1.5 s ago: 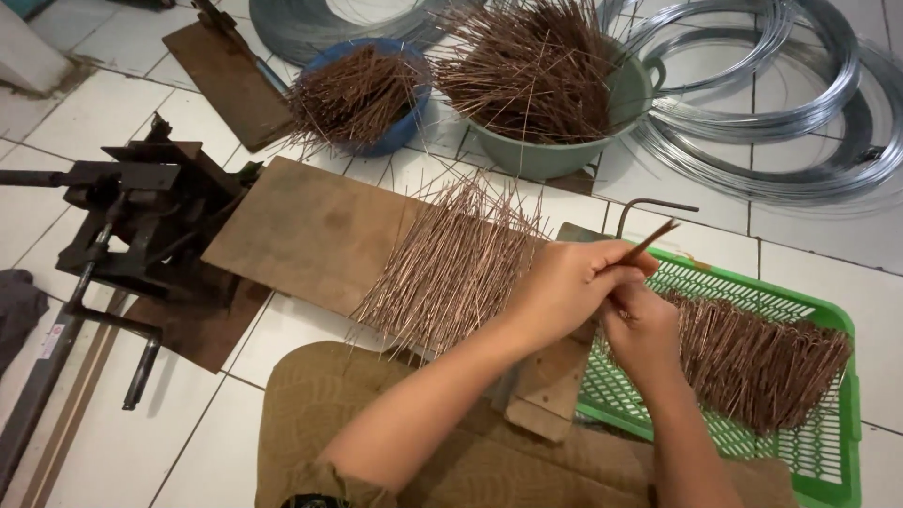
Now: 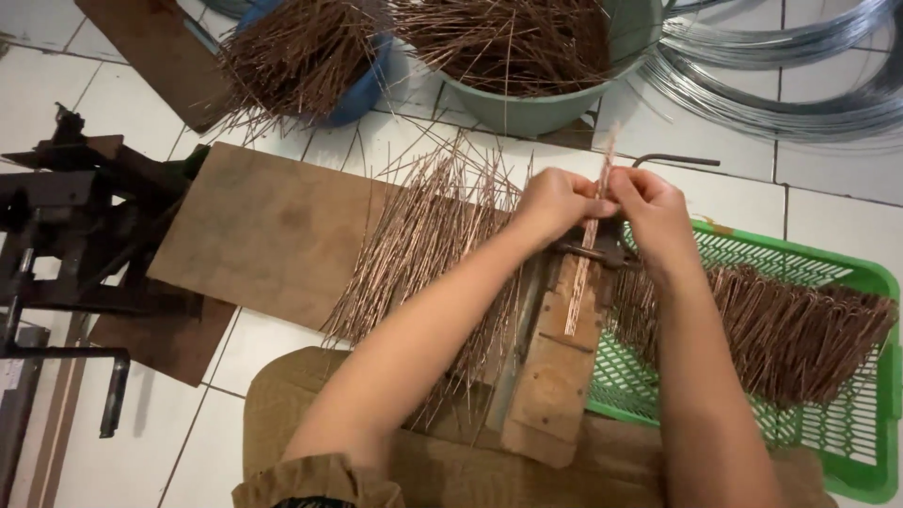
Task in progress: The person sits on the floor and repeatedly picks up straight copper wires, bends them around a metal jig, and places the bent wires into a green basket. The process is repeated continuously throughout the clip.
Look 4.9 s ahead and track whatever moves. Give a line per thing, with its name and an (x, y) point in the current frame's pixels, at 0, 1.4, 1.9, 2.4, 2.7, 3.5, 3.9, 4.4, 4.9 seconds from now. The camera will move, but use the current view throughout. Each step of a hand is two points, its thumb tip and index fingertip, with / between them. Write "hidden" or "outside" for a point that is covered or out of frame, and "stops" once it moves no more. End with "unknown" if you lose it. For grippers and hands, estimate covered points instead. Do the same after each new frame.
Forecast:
bunch of copper wires: (591, 231) (593, 235) (591, 241) (599, 231) (595, 246) (578, 342) (586, 333) (586, 334) (600, 332)
bent metal jig lever: (643, 158) (643, 158) (642, 164) (683, 104) (757, 75) (764, 140) (767, 166) (648, 173) (650, 169)
left hand: (612, 213)/(601, 209) (592, 316)/(537, 250) (582, 311)/(527, 250) (587, 313)/(526, 250) (582, 296)/(528, 241) (590, 284)/(532, 234) (599, 298)/(535, 239) (601, 303)/(545, 245) (616, 309)/(598, 305)
right hand: (608, 170)/(603, 173) (626, 168)/(625, 166) (633, 153)/(677, 128) (648, 130)/(707, 99) (775, 48)/(885, 31) unknown

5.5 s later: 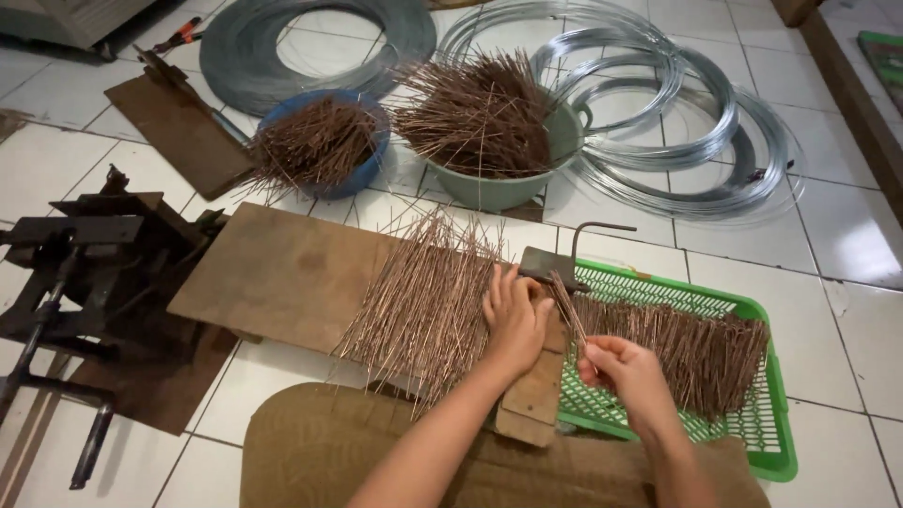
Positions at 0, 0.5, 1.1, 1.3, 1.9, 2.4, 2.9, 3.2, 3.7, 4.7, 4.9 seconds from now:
bunch of copper wires: (571, 315) (621, 255) hidden hidden hidden hidden hidden hidden hidden hidden hidden
bunch of copper wires: hidden hidden hidden hidden hidden (411, 208) (545, 253) (525, 266) (519, 281) (523, 286) (532, 291)
left hand: (549, 300)/(541, 294) (539, 309)/(534, 283) (482, 303)/(466, 290) (476, 313)/(450, 310) (447, 310)/(444, 315) (432, 231)/(446, 221) (551, 264)/(561, 250) (525, 257)/(526, 240) (524, 273)/(517, 252) (533, 281)/(538, 265) (543, 285)/(551, 271)
right hand: (587, 351)/(577, 347) (607, 286)/(609, 285) (590, 346)/(595, 351) (574, 335)/(588, 346) (574, 329)/(581, 331) (580, 320)/(588, 319) (591, 310)/(592, 306) (594, 299)/(563, 306) (550, 346)/(529, 334) (554, 354)/(542, 340) (559, 350)/(538, 352)

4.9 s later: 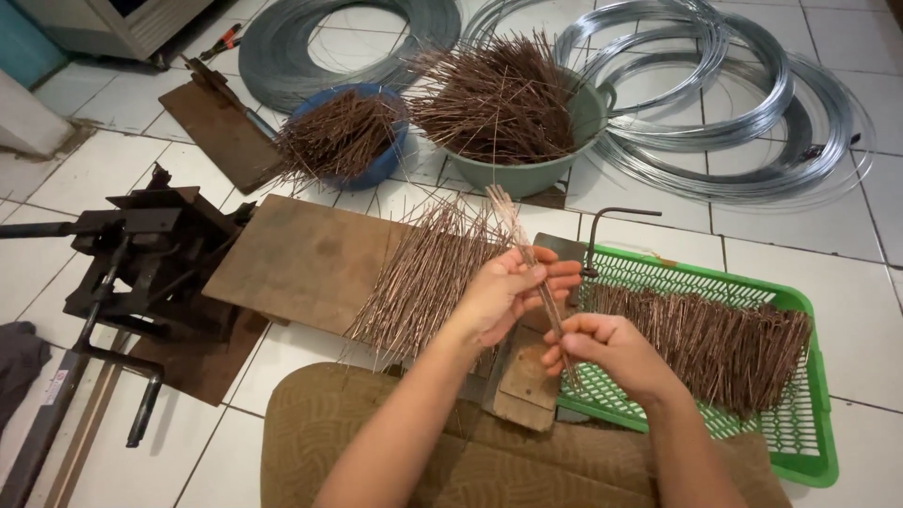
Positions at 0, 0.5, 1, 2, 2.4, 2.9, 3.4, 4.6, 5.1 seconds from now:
bunch of copper wires: (536, 275) (595, 252) (603, 250) (598, 205) (570, 231) (566, 254) (566, 255) (567, 237) (558, 301)
bent metal jig lever: (602, 212) (602, 212) (602, 212) (602, 212) (602, 212) (602, 212) (602, 212) (634, 147) (622, 190)
left hand: (546, 268)/(555, 255) (605, 283)/(610, 243) (604, 269)/(608, 260) (608, 204)/(607, 208) (582, 229)/(575, 230) (581, 261)/(574, 255) (563, 309)/(524, 249) (558, 292)/(510, 257) (553, 287)/(519, 261)
right hand: (564, 335)/(544, 337) (570, 300)/(569, 307) (570, 296)/(570, 294) (572, 231)/(578, 239) (585, 205)/(585, 216) (566, 224)/(567, 219) (564, 228)/(570, 222) (621, 169)/(675, 148) (682, 245)/(728, 270)

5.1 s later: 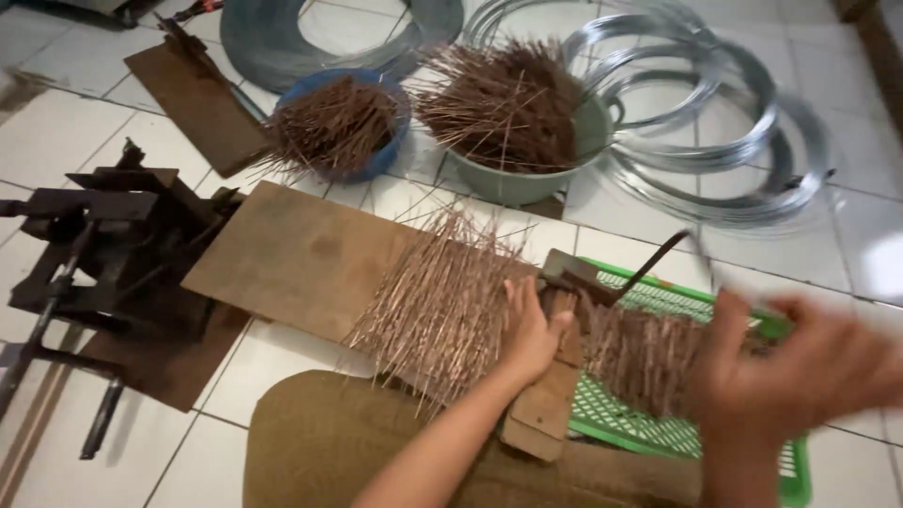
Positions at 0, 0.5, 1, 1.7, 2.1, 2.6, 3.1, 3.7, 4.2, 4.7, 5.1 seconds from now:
bunch of copper wires: (570, 322) (564, 350) (571, 348) (573, 339) (583, 338) (599, 340) (599, 277) hidden hidden hidden hidden
bent metal jig lever: (687, 233) (612, 398) (688, 271) (616, 233) stops
left hand: (569, 308)/(528, 276) (578, 309)/(525, 272) (586, 314)/(526, 271) (584, 311)/(544, 266) (601, 325)/(570, 298) (589, 316)/(578, 293) (595, 338)/(564, 275) (604, 358)/(562, 277) (500, 311)/(481, 290) (479, 322)/(466, 321) (469, 321)/(468, 319)
right hand: (724, 285)/(768, 314) outside/(589, 491) (733, 378)/(724, 388) (625, 249)/(636, 230) (573, 376)/(588, 369) (604, 377)/(591, 376) (592, 309)/(594, 310) (608, 353)/(613, 358) (593, 339)/(602, 350) (603, 336)/(602, 339) (605, 337)/(606, 336)

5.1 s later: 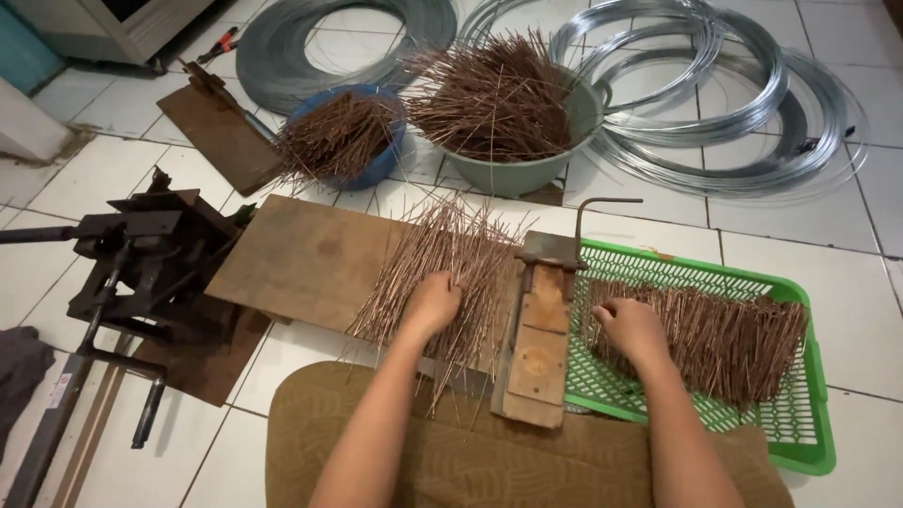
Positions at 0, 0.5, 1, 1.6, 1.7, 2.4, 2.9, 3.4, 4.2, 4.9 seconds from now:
bunch of copper wires: hidden (406, 200) (532, 223) (506, 240) (505, 238) (505, 262) (504, 260) (507, 265) (584, 238) (588, 244)
left hand: (462, 301)/(462, 301) (419, 216)/(441, 220) (543, 230)/(552, 229) (508, 224)/(511, 219) (497, 224)/(500, 218) (517, 251)/(520, 227) (519, 257)/(525, 235) (524, 262)/(528, 244) (607, 277)/(591, 221) (585, 265)/(591, 251)
right hand: (595, 310)/(599, 311) (591, 311)/(598, 308) (594, 310)/(599, 303) (585, 287)/(578, 274) (570, 293)/(560, 273) (553, 321)/(542, 310) (561, 308)/(547, 302) (554, 313)/(543, 310) (569, 283)/(565, 285) (558, 290)/(561, 287)

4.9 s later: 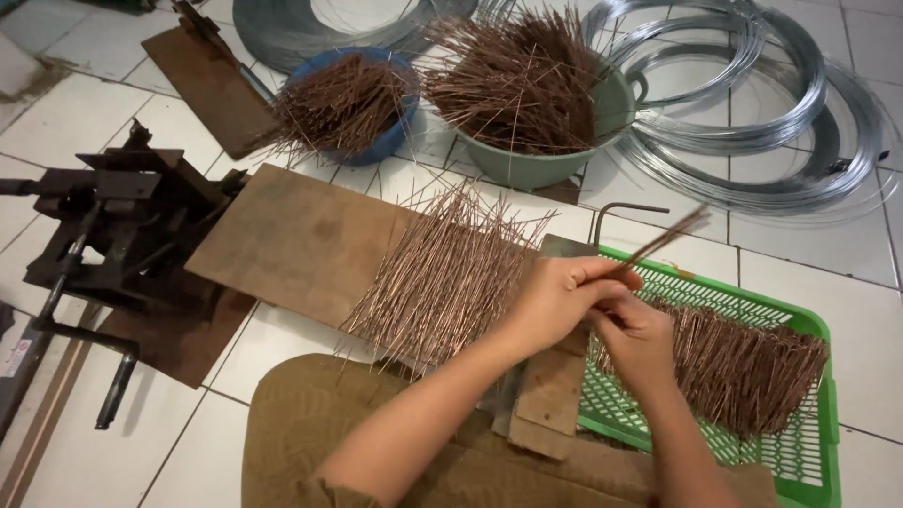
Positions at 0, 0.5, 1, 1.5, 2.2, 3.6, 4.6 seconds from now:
bunch of copper wires: (626, 264) (666, 218) (650, 177) (590, 225) (578, 255) (582, 259) (570, 300)
bent metal jig lever: (607, 206) (607, 206) (607, 206) (607, 206) (607, 206) (607, 206) (690, 172)
left hand: (627, 292)/(635, 276) (651, 235)/(658, 219) (653, 197)/(657, 183) (606, 217)/(596, 210) (595, 258)/(587, 250) (591, 313)/(537, 269) (571, 295)/(534, 264)
right hand: (582, 307)/(586, 304) (616, 251)/(615, 255) (601, 230)/(601, 230) (598, 230)/(594, 239) (581, 216)/(580, 213) (604, 199)/(601, 211) (722, 155)/(798, 171)

